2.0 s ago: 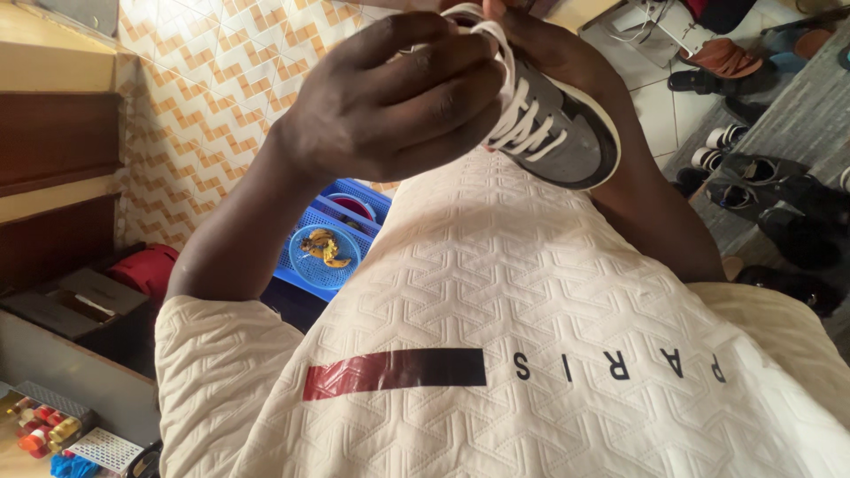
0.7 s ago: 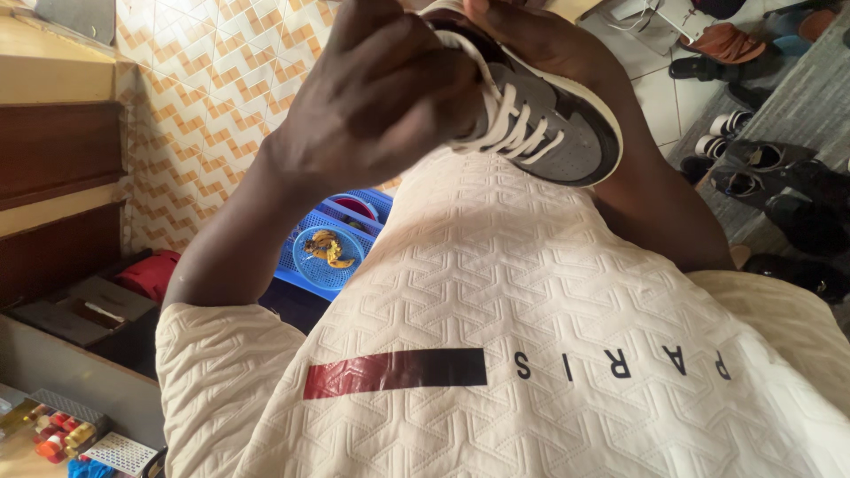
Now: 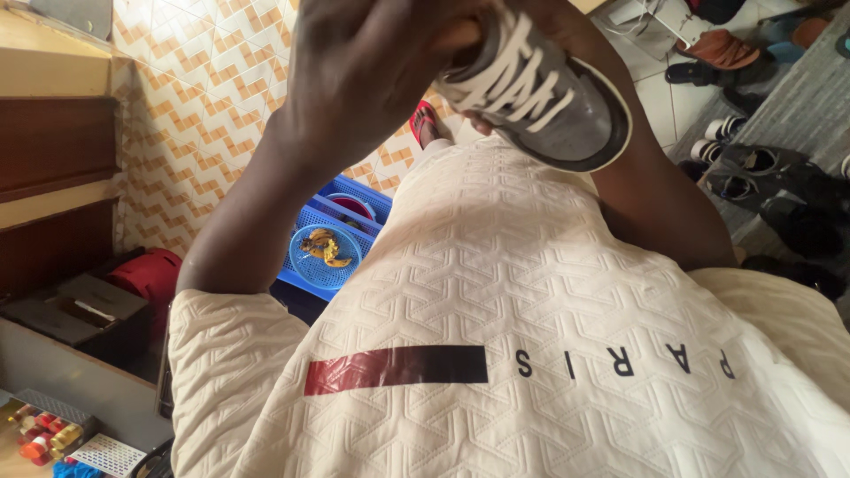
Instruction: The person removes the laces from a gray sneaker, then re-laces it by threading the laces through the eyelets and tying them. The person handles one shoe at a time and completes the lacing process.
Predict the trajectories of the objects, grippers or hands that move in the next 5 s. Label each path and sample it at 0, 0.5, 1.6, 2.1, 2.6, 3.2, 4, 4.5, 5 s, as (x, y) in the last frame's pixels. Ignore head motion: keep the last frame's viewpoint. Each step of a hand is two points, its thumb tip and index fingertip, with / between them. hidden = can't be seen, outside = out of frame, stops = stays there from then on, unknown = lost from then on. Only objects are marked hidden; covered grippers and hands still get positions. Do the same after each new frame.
gray sneaker with white laces: (525, 77) (542, 71) (503, 20) outside outside outside outside outside outside
right hand: outside/(480, 13) outside/(478, 19) outside outside outside outside outside (575, 25)/outside (463, 50)/outside

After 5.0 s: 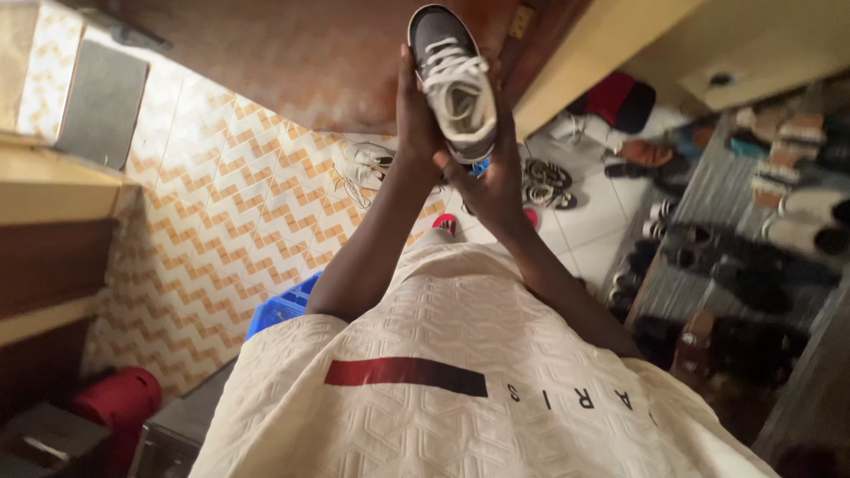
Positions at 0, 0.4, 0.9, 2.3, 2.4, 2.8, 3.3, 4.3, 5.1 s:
gray sneaker with white laces: (452, 80) (617, 62) (662, 31) outside outside outside (667, 45) hidden hidden
gray sneaker with white lining: hidden hidden hidden outside outside (479, 62) (440, 46) (639, 112) (508, 131)
white shoelace: hidden hidden hidden outside outside (443, 21) (418, 68) (644, 104) (620, 196)
left hand: (403, 47)/(465, 48) (567, 80)/(567, 41) (613, 70)/(618, 19) outside (440, 6)/outside (439, 43)/outside (623, 114)/(639, 5) (578, 133)/(594, 112) (470, 126)/(497, 112)
right hand: (438, 155)/(493, 83) (560, 115)/(620, 91) (589, 96)/(689, 57) (477, 48)/outside (469, 61)/(505, 21) (408, 155)/(451, 130) (410, 211)/(436, 162) (627, 210)/(654, 172) (676, 237)/(655, 247)

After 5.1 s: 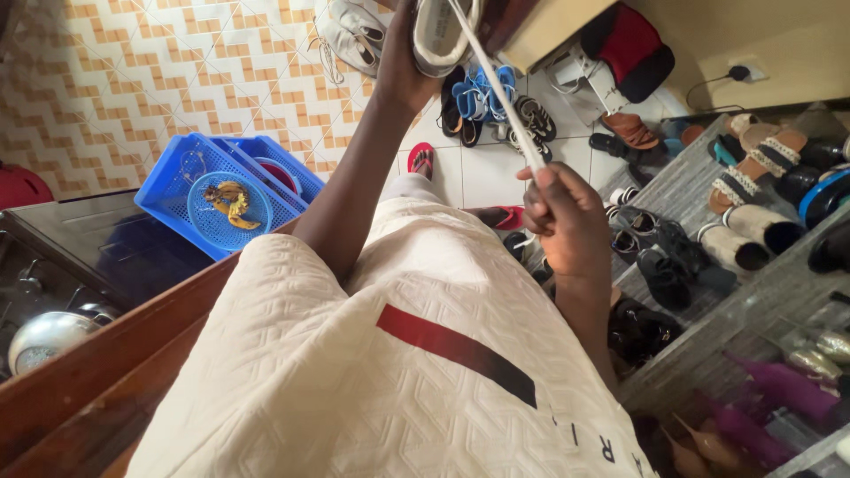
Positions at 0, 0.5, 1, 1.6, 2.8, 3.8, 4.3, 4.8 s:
gray sneaker with white lining: (448, 20) (365, 8) outside outside outside outside outside outside
white shoelace: (505, 104) (647, 118) (418, 5) outside hidden hidden outside outside
left hand: outside outside outside (348, 9)/(376, 13) outside outside outside outside
right hand: (545, 175)/(526, 182) (626, 120)/(626, 114) (431, 45)/(425, 38) outside outside outside outside outside

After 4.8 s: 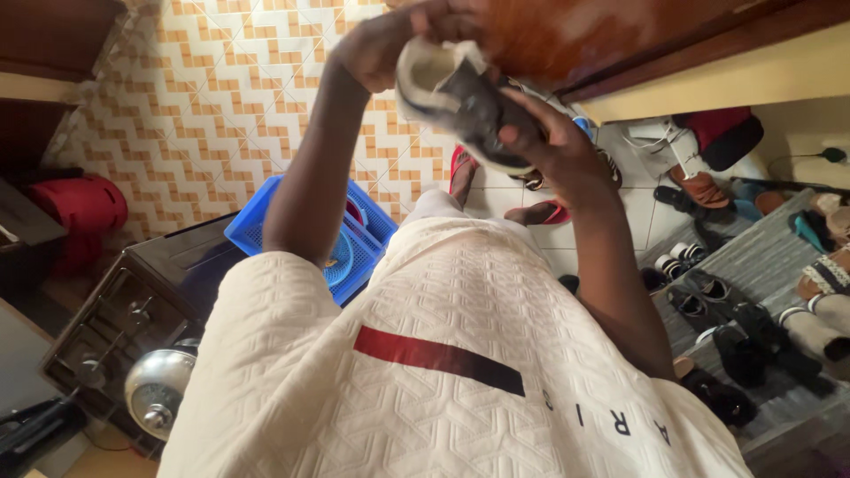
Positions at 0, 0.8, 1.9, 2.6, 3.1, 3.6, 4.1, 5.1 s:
gray sneaker with white lining: (467, 106) (484, 56) (490, 77) (490, 89) (486, 94) (474, 95) (405, 35) (406, 42)
white shoelace: (561, 83) (536, 93) hidden hidden hidden (522, 84) (492, 103) (460, 80)
left hand: (421, 38)/(477, 29) (451, 12)/(507, 20) (489, 86)/(499, 24) (487, 75)/(509, 54) (474, 65)/(516, 77) (446, 63)/(513, 68) outside (365, 5)/outside
right hand: (506, 128)/(501, 90) (515, 64)/(527, 27) (509, 96)/(516, 65) (522, 74)/(528, 73) (517, 77)/(528, 73) (561, 55)/(539, 71) (519, 175)/(524, 170) (472, 79)/(460, 62)

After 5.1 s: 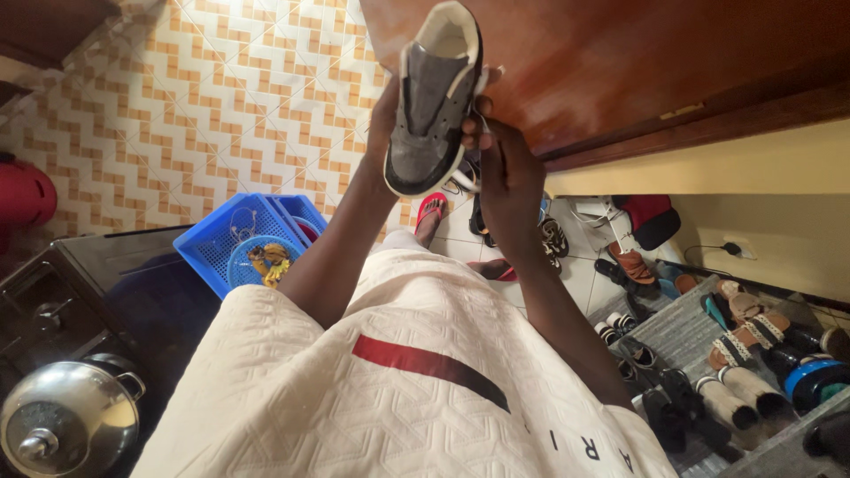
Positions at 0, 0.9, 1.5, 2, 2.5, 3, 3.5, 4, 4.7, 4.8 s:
gray sneaker with white lining: (433, 101) (415, 102) (424, 114) (383, 111) (401, 113) (415, 121) (420, 124) (424, 127) (421, 109) (423, 112)
white shoelace: (475, 139) (458, 172) (474, 142) (456, 136) (459, 118) (440, 134) (477, 161) (447, 177) hidden hidden
left hand: (405, 65)/(483, 78) (381, 51)/(476, 66) (384, 67)/(460, 82) (336, 69)/(427, 66) (355, 76)/(426, 71) (369, 82)/(433, 81) (376, 88)/(432, 87) (387, 90)/(411, 84) (432, 124)/(376, 65) (432, 126)/(376, 65)
right hand: (486, 141)/(477, 126) (455, 203)/(454, 206) (489, 137)/(473, 129) (463, 140)/(451, 142) (468, 124)/(473, 129) (447, 139)/(454, 142) (450, 144)/(457, 139) (443, 144)/(442, 129) stops

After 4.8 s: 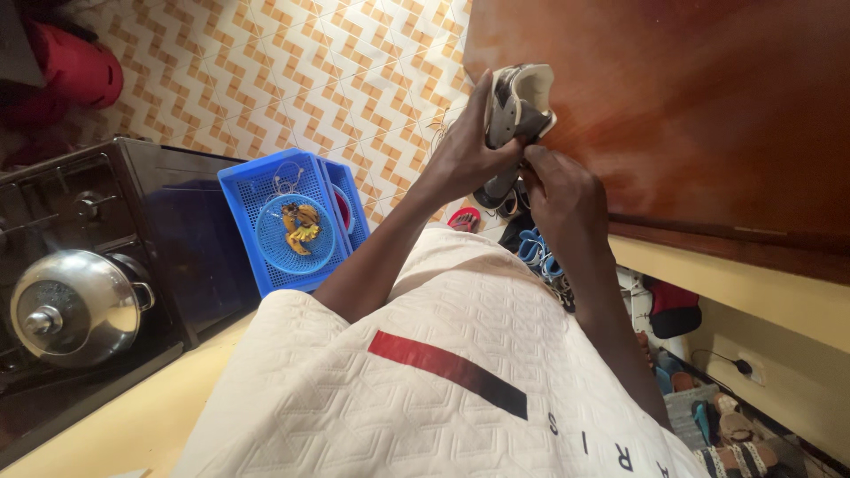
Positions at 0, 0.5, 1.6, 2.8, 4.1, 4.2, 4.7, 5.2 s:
gray sneaker with white lining: (513, 129) (523, 129) (544, 143) (559, 153) (561, 172) (560, 171) (554, 207) (556, 227)
white shoelace: hidden hidden hidden (559, 186) (566, 180) (565, 177) (577, 201) (590, 199)
left hand: (517, 145)/(482, 70) (510, 162)/(497, 73) (532, 174)/(533, 89) (540, 193)/(561, 120) (539, 207)/(565, 141) (543, 209)/(564, 142) (542, 227)/(576, 169) (558, 240)/(588, 193)
right hand: (524, 172)/(529, 153) (512, 176)/(522, 168) (538, 181)/(537, 170) (571, 171)/(570, 163) (567, 179)/(575, 164) (565, 180)/(571, 170) (592, 172)/(597, 170) (604, 162)/(607, 162)

